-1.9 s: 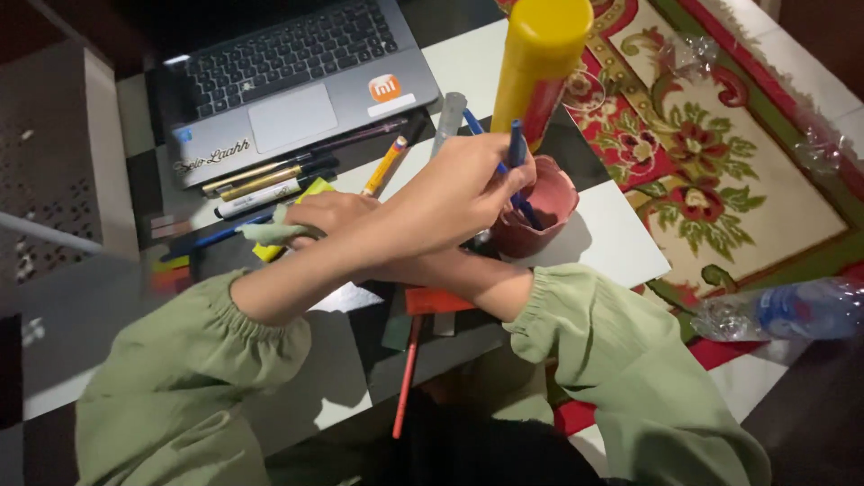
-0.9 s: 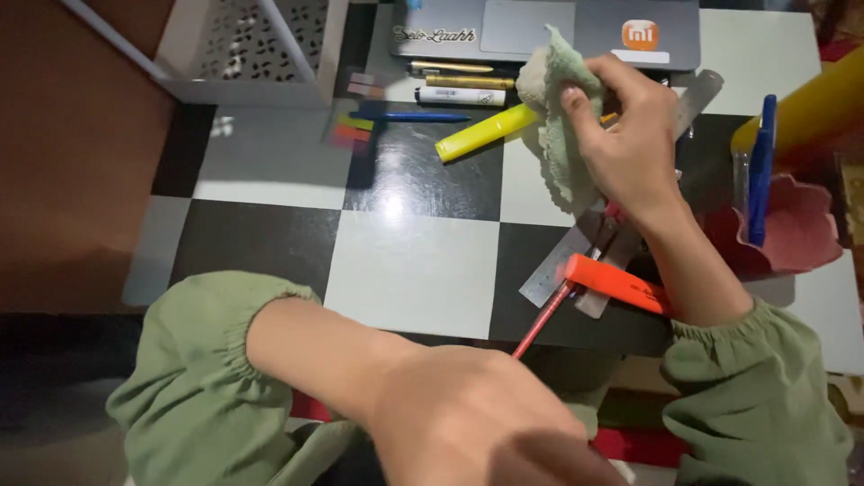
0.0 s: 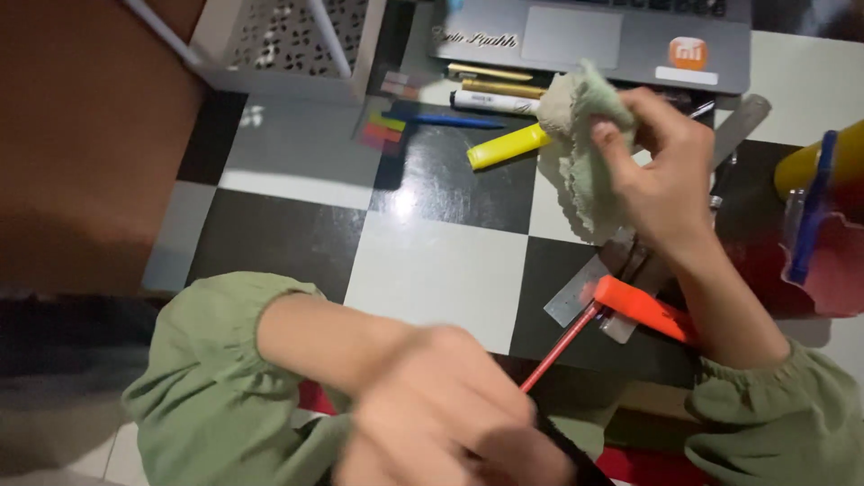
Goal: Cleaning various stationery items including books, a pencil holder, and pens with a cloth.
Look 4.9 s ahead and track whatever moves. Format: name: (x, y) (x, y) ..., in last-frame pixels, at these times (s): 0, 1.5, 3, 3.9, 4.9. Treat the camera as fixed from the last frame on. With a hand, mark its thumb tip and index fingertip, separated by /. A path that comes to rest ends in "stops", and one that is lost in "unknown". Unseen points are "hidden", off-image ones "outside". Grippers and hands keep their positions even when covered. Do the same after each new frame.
light green cloth: (583, 149) (530, 174) (564, 139) (532, 213) (528, 261)
slim blue pen: (445, 120) (498, 225) (525, 165) (498, 158) (489, 151)
left hand: (447, 468)/(430, 455) (509, 207)/(512, 209) (514, 181)/(515, 171) (499, 169)/(499, 157) (487, 132)/(499, 149)
right hand: (592, 128)/(596, 117) (559, 179)/(548, 157) (604, 132)/(590, 117) (537, 202)/(529, 180) (513, 238)/(508, 237)

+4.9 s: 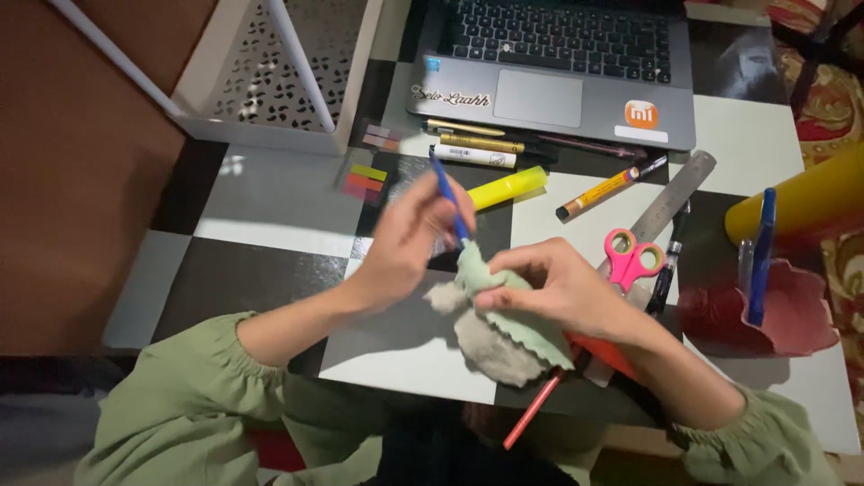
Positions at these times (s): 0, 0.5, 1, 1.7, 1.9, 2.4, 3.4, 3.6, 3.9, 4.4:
light green cloth: (497, 317) (496, 298) (507, 246) (517, 248) (520, 246) (496, 241) (494, 261) (503, 241) (504, 221) (475, 219)
slim blue pen: (456, 216) (485, 258) (526, 190) (506, 268) (508, 265) (461, 213) (423, 165) (423, 144) (689, 274) (782, 272)
left hand: (452, 204)/(464, 216) (478, 239)/(481, 199) (492, 272)/(485, 262) (504, 308)/(502, 305) (506, 309)/(502, 304) (477, 258)/(480, 248) (472, 223)/(479, 215) (480, 195)/(483, 187) (803, 379)/(799, 356) outside/(848, 319)
right hand: (482, 296)/(478, 295) (499, 282)/(487, 269) (515, 239)/(522, 226) (526, 238)/(519, 229) (532, 229)/(522, 219) (527, 233)/(500, 219) (515, 269)/(498, 251) (513, 261)/(511, 235) (524, 256)/(527, 226) (516, 254)/(510, 237)

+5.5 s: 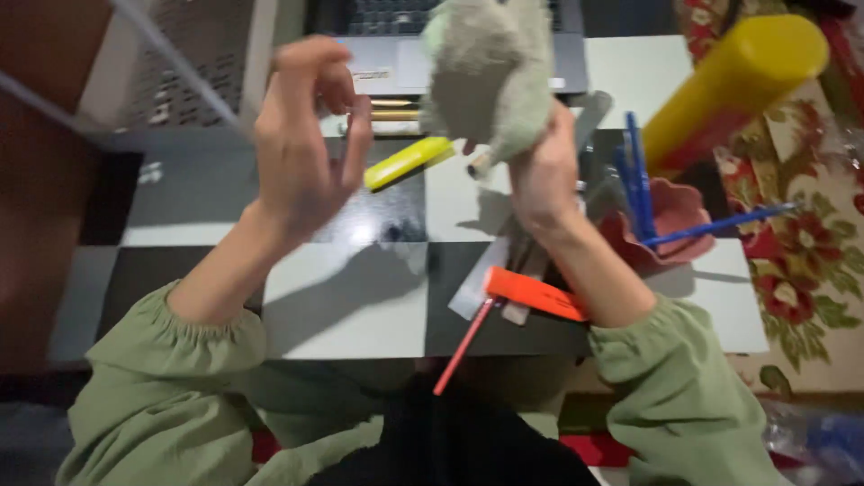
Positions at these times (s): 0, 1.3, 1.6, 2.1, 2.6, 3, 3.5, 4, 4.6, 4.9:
light green cloth: (489, 74) (488, 123) (422, 168) (443, 146) (469, 120) (442, 126) (448, 124) (438, 136) (445, 130) (428, 156)
white marker with black cap: (394, 128) (375, 115) (384, 186) (398, 211) (411, 206) (415, 206) (414, 218) (417, 219) (415, 212) (400, 225)
left hand: (360, 97)/(339, 65) (337, 137)/(334, 126) (379, 208)/(384, 186) (394, 222)/(393, 197) (398, 223)/(393, 210) (399, 225)/(396, 214) (406, 235)/(404, 226) (402, 239)/(414, 237) (394, 233)/(409, 237) (395, 232)/(396, 224)
right hand: (524, 107)/(491, 97) (510, 116)/(488, 112) (445, 167)/(434, 155) (459, 159)/(449, 142) (446, 157)/(455, 136) (452, 142)/(445, 132) (442, 146)/(436, 133) (461, 135)/(444, 133) (448, 140)/(439, 129) (435, 172)/(429, 146)

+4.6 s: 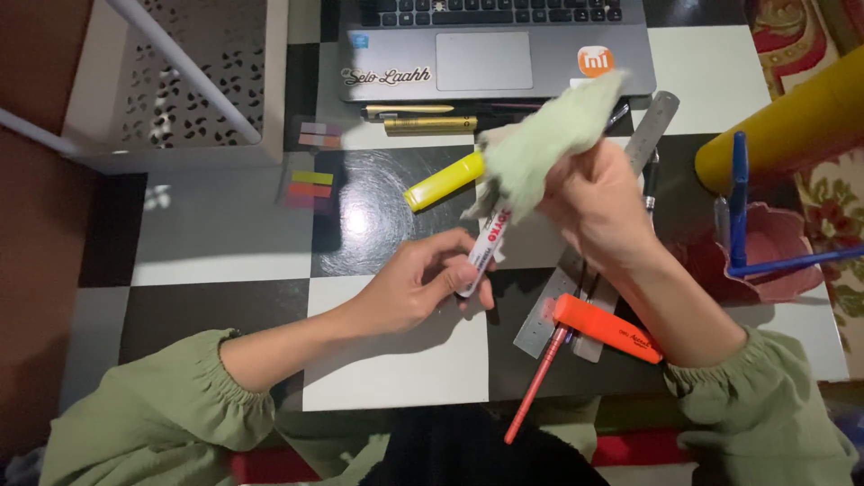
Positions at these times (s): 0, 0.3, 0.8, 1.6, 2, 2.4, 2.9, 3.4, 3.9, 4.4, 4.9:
light green cloth: (543, 146) (511, 173) (493, 179) (471, 227) (477, 223) (513, 178) (545, 167) (556, 148) (553, 170) (544, 163) (562, 176)
white marker with black cap: (490, 238) (467, 251) (498, 127) (450, 127) (482, 153) (495, 172) (523, 172) (501, 185) (500, 189) (480, 178) (456, 164)
left hand: (476, 271)/(488, 271) (472, 266)/(468, 254) (413, 171)/(412, 151) (445, 132)/(475, 139) (483, 173)/(479, 161) (497, 199)/(498, 144) (482, 244)/(467, 197) (483, 226)/(489, 219) (475, 230)/(501, 229) (485, 225)/(504, 219) (452, 164)/(468, 154)
right hand: (554, 163)/(527, 141) (522, 195)/(509, 159) (520, 200)/(502, 170) (484, 231)/(465, 220) (492, 223)/(486, 214) (508, 216)/(505, 168) (524, 198)/(530, 156) (549, 172)/(545, 137) (549, 187)/(556, 140) (545, 176)/(531, 157) (531, 223)/(529, 171)

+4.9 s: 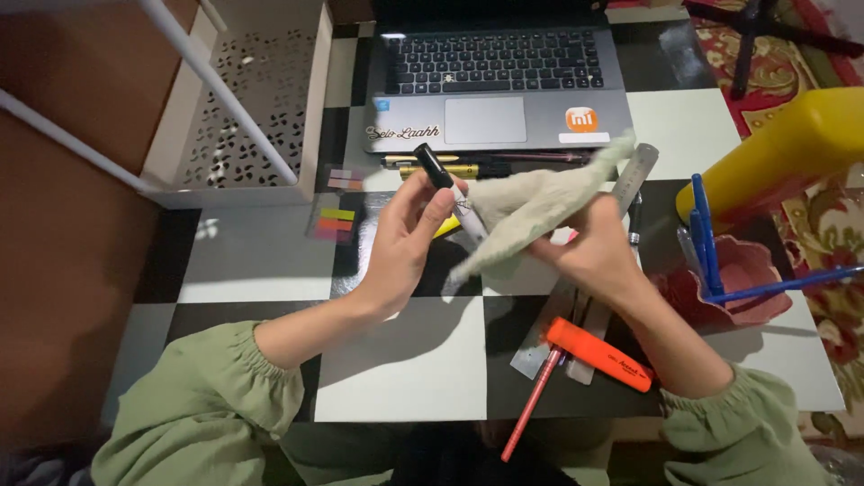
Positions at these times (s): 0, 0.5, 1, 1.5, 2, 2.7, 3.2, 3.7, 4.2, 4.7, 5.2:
light green cloth: (540, 205) (478, 254) (477, 256) (490, 238) (512, 210) (523, 209) (497, 245) (513, 203) (512, 201) (507, 208) (513, 272)
white marker with black cap: (452, 196) (439, 184) (444, 196) (481, 211) (497, 202) (496, 250) (500, 248) (488, 256) (492, 248) (488, 245) (545, 184)
left hand: (448, 195)/(463, 189) (441, 184)/(443, 185) (453, 211)/(455, 194) (469, 241)/(475, 228) (468, 233)/(482, 256) (476, 248)/(500, 273) (485, 279)/(501, 285) (484, 263)/(500, 255) (484, 259)/(497, 249) (486, 254)/(497, 243) (551, 238)/(546, 190)
right hand: (517, 244)/(514, 202) (486, 278)/(473, 267) (488, 282)/(466, 263) (488, 250)/(503, 221) (523, 215)/(504, 191) (541, 196)/(525, 180) (511, 250)/(499, 231) (530, 199)/(520, 189) (527, 187)/(521, 174) (529, 196)/(511, 194) (518, 211)/(518, 205)

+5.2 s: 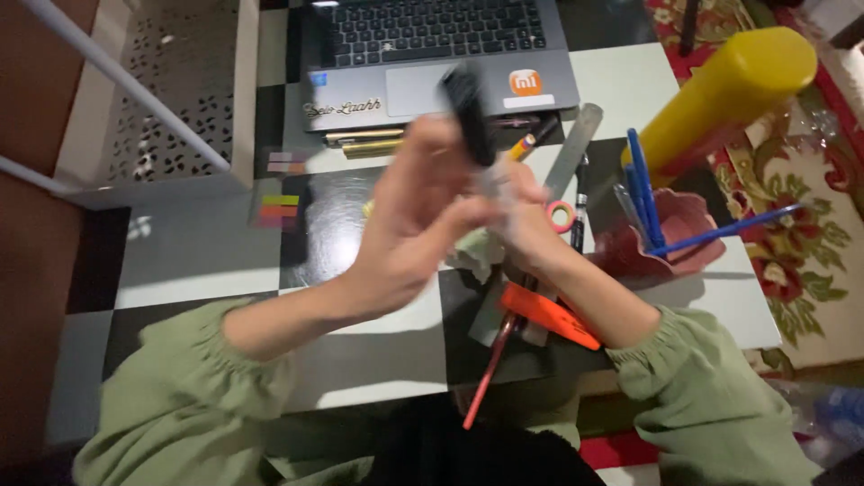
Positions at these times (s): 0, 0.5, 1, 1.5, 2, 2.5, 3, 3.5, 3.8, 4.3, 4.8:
light green cloth: (473, 250) (438, 211) (480, 180) (560, 94) (550, 110) (452, 206) (444, 229) (462, 193) (460, 222) (462, 201) (462, 191)
white marker with black cap: (486, 155) (750, 205) (755, 253) (708, 256) stops
orange marker with black cap: (524, 144) (524, 144) (524, 144) (524, 144) (499, 167) (403, 188) (432, 232) (413, 261) (427, 246) (419, 271) (418, 263)
left hand: (488, 207)/(479, 157) (725, 251)/(751, 191) (695, 292)/(759, 212) (419, 207)/(421, 184) (489, 178)/(491, 166) (395, 222)/(397, 209) (434, 305)/(450, 290) (435, 279)/(444, 273) (436, 289)/(440, 314) (424, 280)/(447, 296) (427, 271)/(452, 270)
right hand: (473, 188)/(473, 183) (441, 194)/(427, 190) (515, 140)/(481, 143) (607, 112)/(568, 92) (611, 119)/(572, 105) (495, 223)/(478, 229) (454, 241)/(460, 221) (482, 177)/(463, 172) (488, 207)/(466, 198) (470, 210)/(465, 201) (463, 194)/(461, 172)

